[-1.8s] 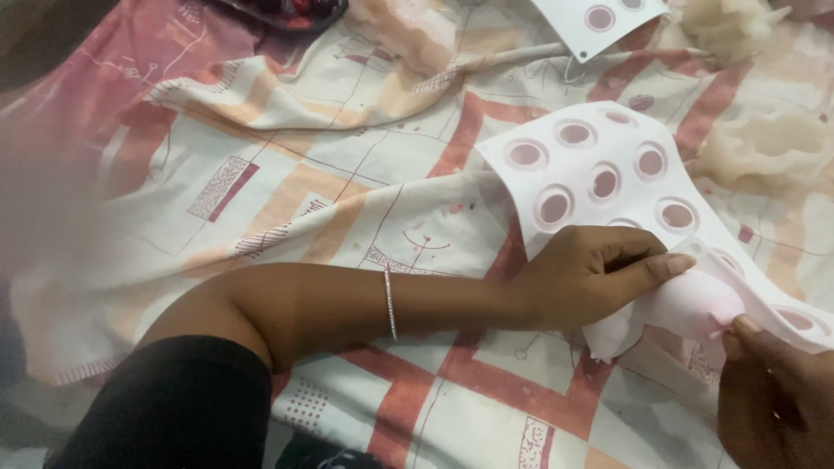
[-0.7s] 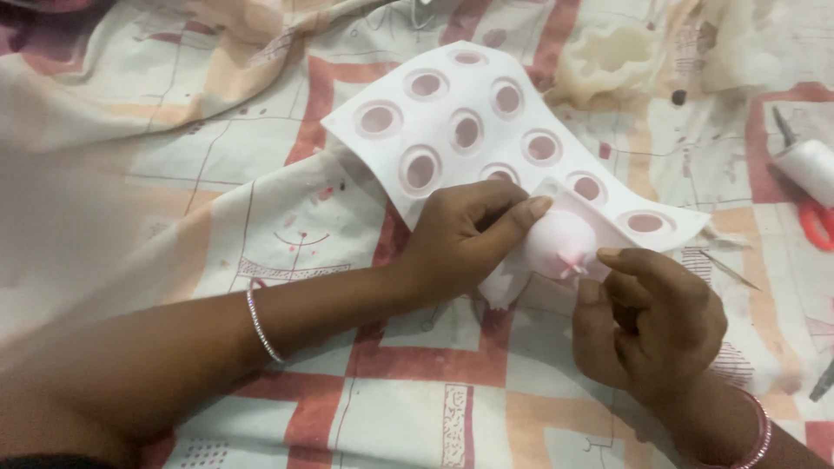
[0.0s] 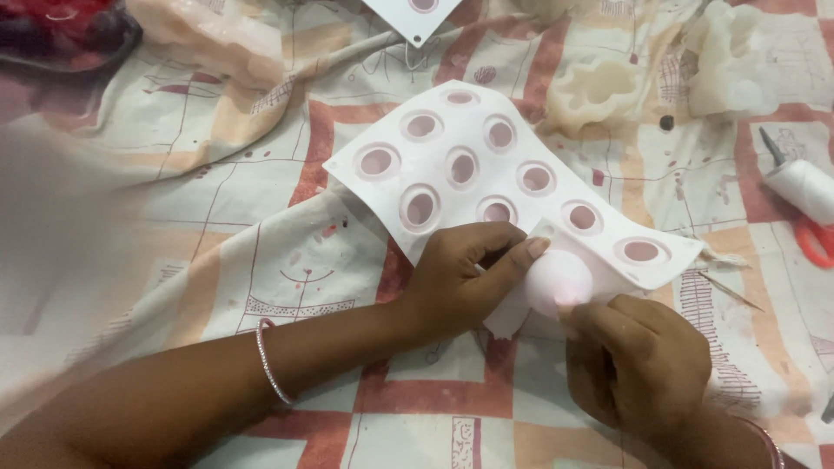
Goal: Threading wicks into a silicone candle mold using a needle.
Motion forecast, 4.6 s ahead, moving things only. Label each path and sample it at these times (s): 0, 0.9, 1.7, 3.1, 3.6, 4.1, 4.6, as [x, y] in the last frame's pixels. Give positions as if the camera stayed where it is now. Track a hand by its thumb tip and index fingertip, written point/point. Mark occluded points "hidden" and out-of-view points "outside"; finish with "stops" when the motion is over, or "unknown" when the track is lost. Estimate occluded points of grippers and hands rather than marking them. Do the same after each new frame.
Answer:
white 15-cavity silicone mold: [502, 202] [505, 240] stops
thin metal needle: hidden [511, 255] hidden [502, 222] [519, 231] [515, 226] [524, 237]
short white wick: hidden hidden hidden [542, 249] [543, 276] [542, 283] [551, 284]
bundle of white wicks: [678, 202] [678, 202] [635, 276] [692, 211] stops
left hand: [537, 254]/[535, 267] [514, 264]/[522, 268] [505, 226]/[527, 243] [534, 277]/[537, 279] [532, 290]/[528, 290] [534, 289]/[534, 286] [544, 289]/[538, 290]
right hand: [575, 320]/[589, 308] [572, 295]/[577, 237] [629, 267]/[621, 264] [705, 213]/[727, 197] [558, 305]/[549, 268] [560, 298]/[561, 280] [558, 303]/[562, 285]

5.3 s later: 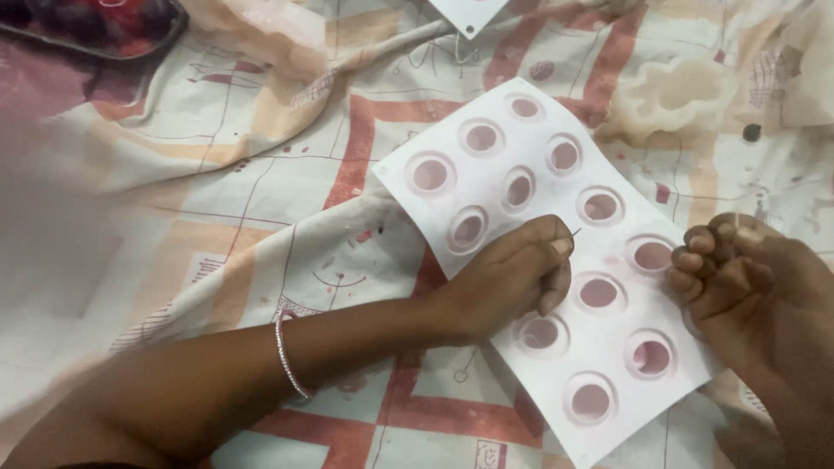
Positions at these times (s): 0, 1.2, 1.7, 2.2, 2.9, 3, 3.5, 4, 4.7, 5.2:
thin metal needle: [575, 234] [568, 258] [611, 289] [635, 295] [606, 264] [606, 266] [602, 265] stops
short white wick: [738, 221] [639, 251] [674, 218] [666, 209] [650, 274] [651, 274] [644, 273] stops
left hand: [563, 248]/[563, 274] [586, 268]/[583, 267] [591, 271]/[590, 277] [594, 317]/[613, 294] [594, 299]/[603, 295] stops
right hand: [718, 242]/[707, 240] [654, 260]/[638, 255] [679, 230]/[677, 222] [679, 216]/[676, 209] [624, 263]/[623, 259] stops

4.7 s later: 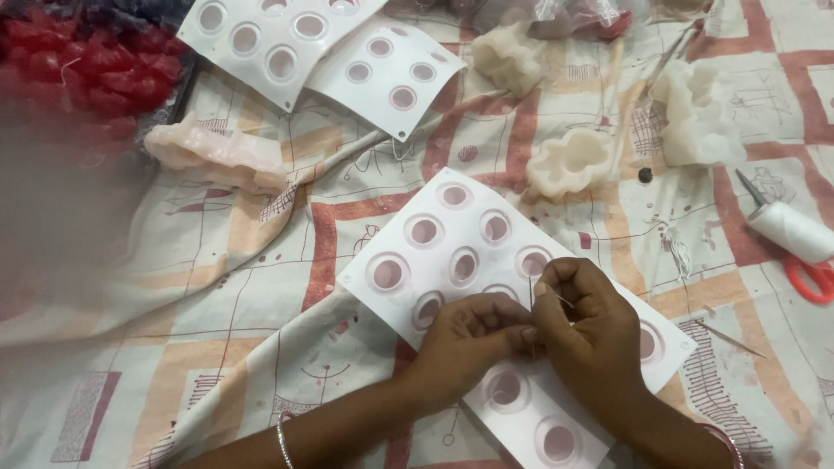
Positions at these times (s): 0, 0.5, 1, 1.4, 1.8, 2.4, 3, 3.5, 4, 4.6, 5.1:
thin metal needle: [532, 297] [527, 296] [526, 293] [525, 292] [527, 301] [525, 309] [523, 324] [525, 324] [517, 331] [517, 322] [517, 314]
short white wick: [563, 300] [564, 302] [560, 305] [557, 302] [535, 282] [545, 282] [533, 285] [535, 287] [534, 289] [505, 289] [503, 285]
left hand: [527, 333]/[536, 324] [528, 328]/[535, 321] [525, 327]/[531, 319] [523, 325]/[530, 319] [523, 325]/[531, 318] [510, 298]/[515, 273] [505, 291]/[511, 288] [504, 293]/[518, 287] [504, 301]/[510, 298] [490, 281]/[501, 294] [497, 285]/[503, 296]
right hand: [541, 292]/[540, 288] [543, 292]/[541, 288] [536, 291]/[535, 286] [532, 288]/[533, 279] [529, 288]/[531, 276] [529, 302]/[524, 297] [522, 305]/[515, 300] [525, 309]/[517, 304] [518, 320]/[517, 300] [532, 302]/[521, 290] [522, 306]/[520, 290]

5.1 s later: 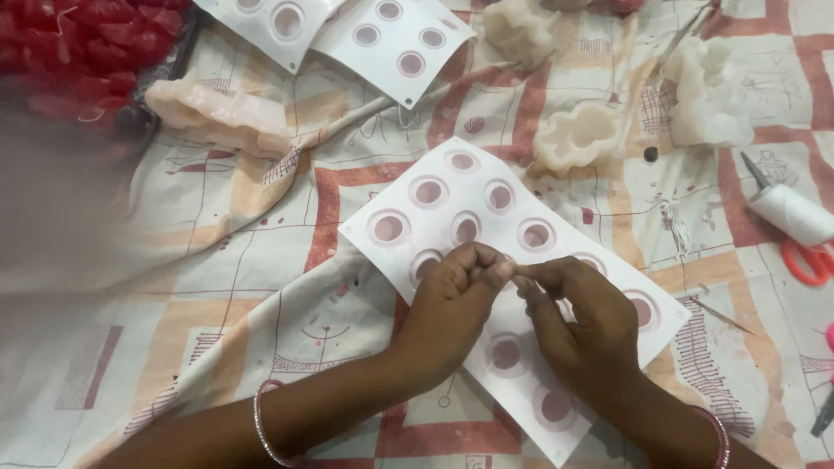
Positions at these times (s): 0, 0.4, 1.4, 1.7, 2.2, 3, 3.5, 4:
white 15-cavity silicone mold: [508, 261] [508, 261] [508, 261] [508, 261] [508, 261] [508, 261] [508, 261] [528, 263]
thin metal needle: [524, 296] [524, 289] hidden hidden hidden [523, 305] [567, 254] [616, 184]
short white wick: [511, 267] [522, 274] [547, 290] [548, 296] [546, 296] [550, 288] [615, 221] hidden
left hand: [505, 266]/[511, 278] [471, 264]/[488, 287] [520, 300]/[529, 284] [518, 307]/[527, 294] [517, 308]/[527, 290] [520, 289]/[530, 272] [501, 291]/[521, 256] [482, 320]/[497, 298]
right hand: [529, 288]/[528, 273] [533, 282]/[533, 272] [538, 292]/[544, 282] [537, 296]/[546, 283] [531, 295]/[541, 280] [533, 295]/[532, 275] [621, 224]/[613, 224] [678, 158]/[669, 160]

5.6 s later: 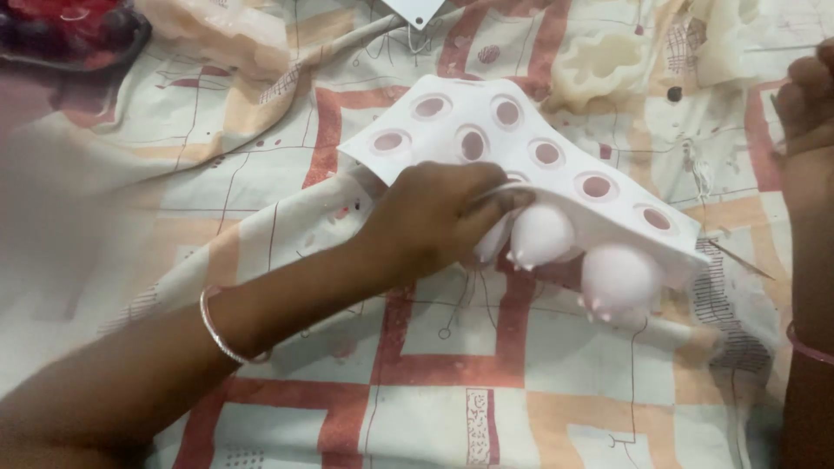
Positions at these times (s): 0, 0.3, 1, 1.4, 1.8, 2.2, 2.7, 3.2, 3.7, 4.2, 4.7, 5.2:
white 15-cavity silicone mold: [528, 189] [570, 146] [556, 165] [561, 165] [566, 163] [545, 153] [526, 149] [522, 155] [522, 176] [512, 175] [511, 172] [513, 168]
thin metal needle: [769, 50] [715, 86] [527, 213] [531, 212] [533, 205] [509, 212] [484, 219] [480, 218] [514, 177] [500, 180] [514, 172] [517, 168]
short white wick: hidden hidden [532, 291] [531, 292] [526, 272] [509, 268] [464, 260] hidden hidden hidden [471, 244] [472, 243]
left hand: [518, 200]/[499, 202] [542, 122]/[520, 132] [561, 163]/[531, 171] [562, 163]/[534, 173] [566, 161]/[539, 173] [533, 171]/[518, 168] [481, 164]/[476, 156] [466, 164]/[471, 145] [488, 198]/[493, 191] [493, 194]/[489, 174] [493, 188]/[487, 171] [495, 184]/[487, 170]
right hand: outside/[813, 94] [688, 248]/[712, 226] [531, 266]/[556, 265] [534, 270]/[555, 267] [538, 254]/[557, 257] [515, 264]/[524, 263] [487, 280]/[487, 261] [486, 266]/[490, 255] [614, 172]/[604, 150] [520, 180]/[504, 182] [531, 153]/[519, 163] [538, 145]/[528, 156]

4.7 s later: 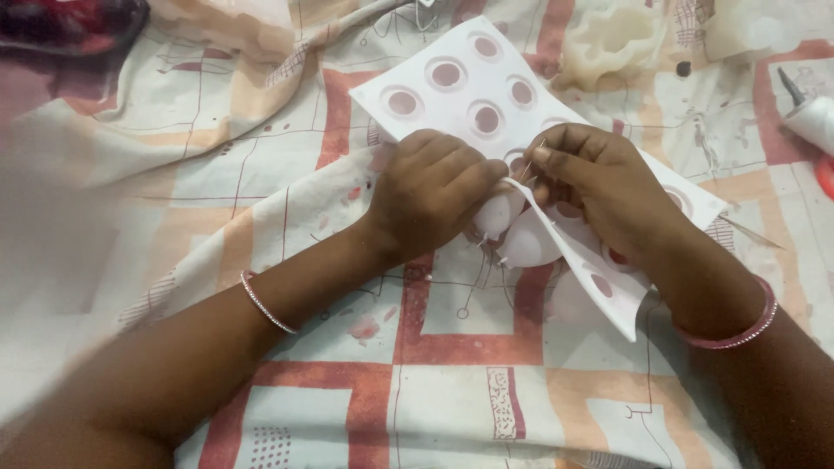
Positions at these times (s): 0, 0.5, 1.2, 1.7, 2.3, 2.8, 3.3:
thin metal needle: [526, 171] [530, 166] [535, 166] [543, 164] [537, 177] [540, 155] [529, 170]
short white wick: [481, 245] [481, 244] [498, 225] [510, 211] [512, 222] [511, 171] [511, 168]
left hand: [505, 187]/[499, 170] [508, 184]/[499, 170] [503, 209]/[487, 196] [466, 214]/[467, 179] [489, 194]/[459, 185] [481, 193]/[495, 160] [504, 170]/[497, 148]
right hand: [542, 149]/[530, 160] [550, 141]/[539, 152] [565, 137]/[552, 147] [572, 139]/[551, 146] [567, 150]/[552, 152] [577, 147]/[563, 151] [567, 182]/[542, 168]

